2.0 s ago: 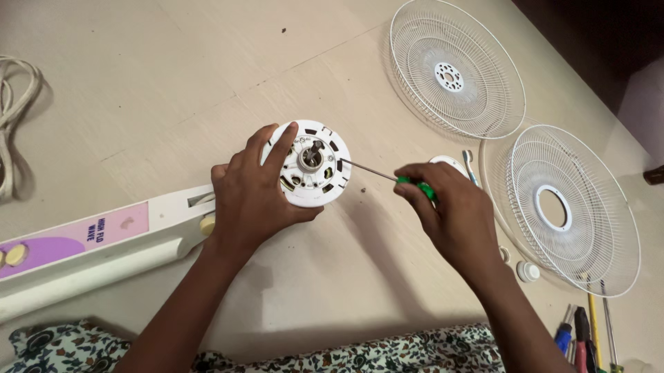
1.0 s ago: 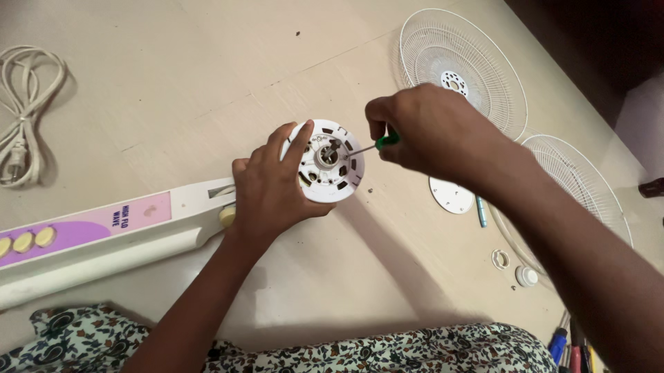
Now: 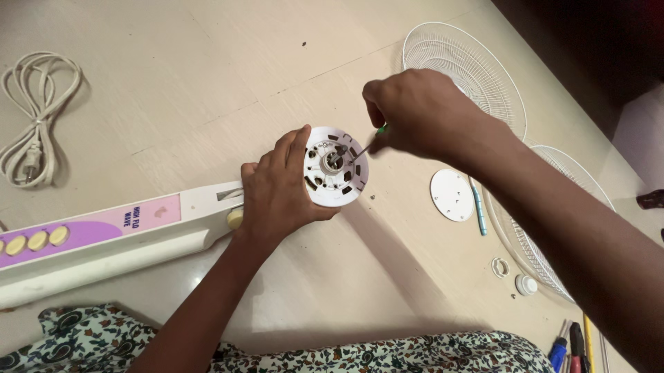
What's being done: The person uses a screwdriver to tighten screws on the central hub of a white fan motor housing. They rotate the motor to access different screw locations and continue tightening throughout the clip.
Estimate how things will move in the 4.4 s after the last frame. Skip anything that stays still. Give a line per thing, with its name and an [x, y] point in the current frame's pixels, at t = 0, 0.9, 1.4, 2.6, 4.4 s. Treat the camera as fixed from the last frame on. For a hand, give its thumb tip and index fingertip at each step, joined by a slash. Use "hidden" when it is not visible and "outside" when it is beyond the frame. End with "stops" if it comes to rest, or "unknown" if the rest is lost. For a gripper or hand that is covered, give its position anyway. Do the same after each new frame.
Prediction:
green-handled screwdriver: [380, 133] [386, 135] [380, 140] [379, 146] [554, 358]
right hand: [377, 148]/[383, 123] [384, 142]/[394, 125] [382, 138]/[399, 127] [385, 146]/[406, 136] [524, 344]/[538, 358]

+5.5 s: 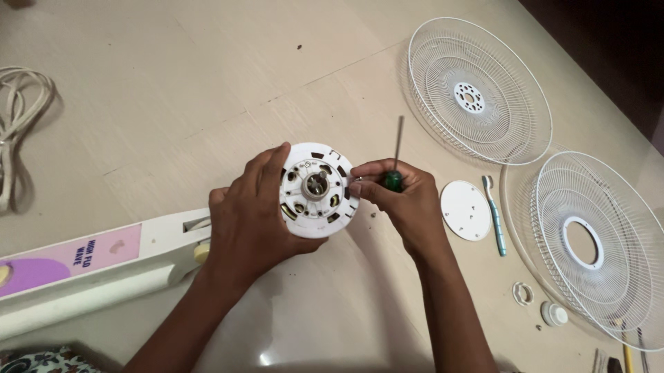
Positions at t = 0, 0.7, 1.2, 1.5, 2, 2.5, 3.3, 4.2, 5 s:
green-handled screwdriver: [394, 174] [367, 165] [351, 170] [400, 194] [396, 176] [385, 175] [336, 170] [347, 161] [358, 144]
white fan motor housing: [314, 191] [310, 187] [310, 187] [310, 187] [309, 185] [307, 186] [304, 190] [303, 187] [302, 178]
small metal screw: [359, 179] [335, 179] [333, 180] [332, 181] [327, 181] [325, 182] [319, 189] [323, 184] [324, 177]
left hand: [322, 235]/[283, 147] [320, 235]/[279, 145] [320, 236]/[278, 144] [318, 236]/[277, 145] [317, 233]/[275, 146] [316, 236]/[273, 145] [314, 240]/[269, 150] [313, 239]/[268, 148] [309, 232]/[266, 139]
right hand: [354, 188]/[356, 177] [341, 187]/[341, 176] [345, 187]/[346, 168] [390, 204]/[388, 182] [400, 184]/[400, 173] [385, 183]/[390, 170] [342, 159]/[352, 142] [357, 155]/[375, 140] [363, 159]/[368, 134]

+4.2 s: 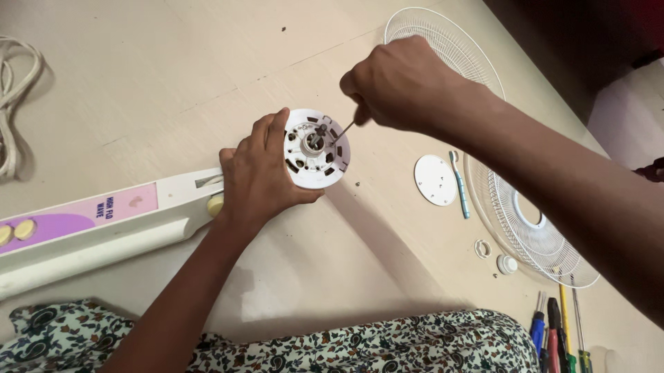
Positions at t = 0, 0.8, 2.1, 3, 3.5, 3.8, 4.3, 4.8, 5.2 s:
green-handled screwdriver: [353, 123] [363, 107] [335, 115] [347, 107] [500, 175] [517, 259] [518, 235] [378, 156] [356, 170]
white fan motor housing: [311, 148] [310, 141] [305, 141] [303, 141] [295, 142] [281, 139] [300, 142] [314, 151] [313, 149]
small metal screw: [331, 144] [330, 136] [321, 133] [318, 130] hidden hidden hidden [332, 146] [332, 146]
small metal screw: [495, 276] [495, 276] [495, 276] [495, 276] [495, 276] [475, 262] [426, 228] [337, 166] [316, 166]
left hand: [320, 196]/[281, 112] [317, 190]/[277, 105] [312, 188]/[275, 104] [310, 189]/[272, 104] [301, 187]/[267, 104] [289, 188]/[253, 106] [305, 191]/[271, 105] [323, 191]/[286, 109] [321, 192]/[285, 109]
right hand: [362, 118]/[377, 104] [366, 121]/[372, 98] [343, 114]/[341, 89] [342, 102]/[359, 90] [483, 185]/[492, 193] [492, 265]/[505, 269] [483, 240]/[493, 246] [339, 164]/[360, 171] [325, 170]/[344, 178]

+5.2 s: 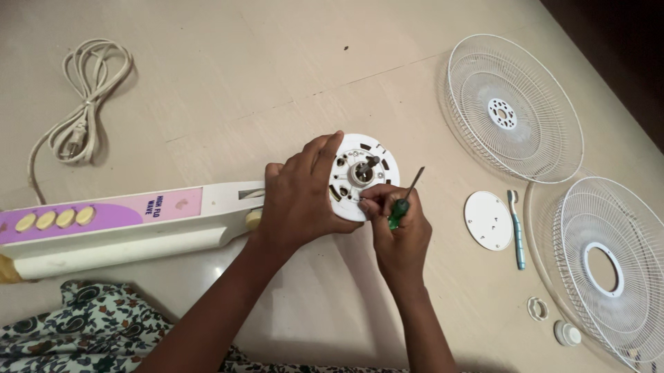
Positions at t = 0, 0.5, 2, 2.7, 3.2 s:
green-handled screwdriver: [402, 204] [410, 203] [413, 219] [380, 181] [384, 182]
small metal screw: [361, 198] [354, 199] [355, 207] [328, 206] [331, 205]
right hand: [368, 200]/[387, 211] [371, 199]/[391, 210] [413, 226]/[414, 212] [383, 186]/[381, 158] [391, 177]/[400, 164]

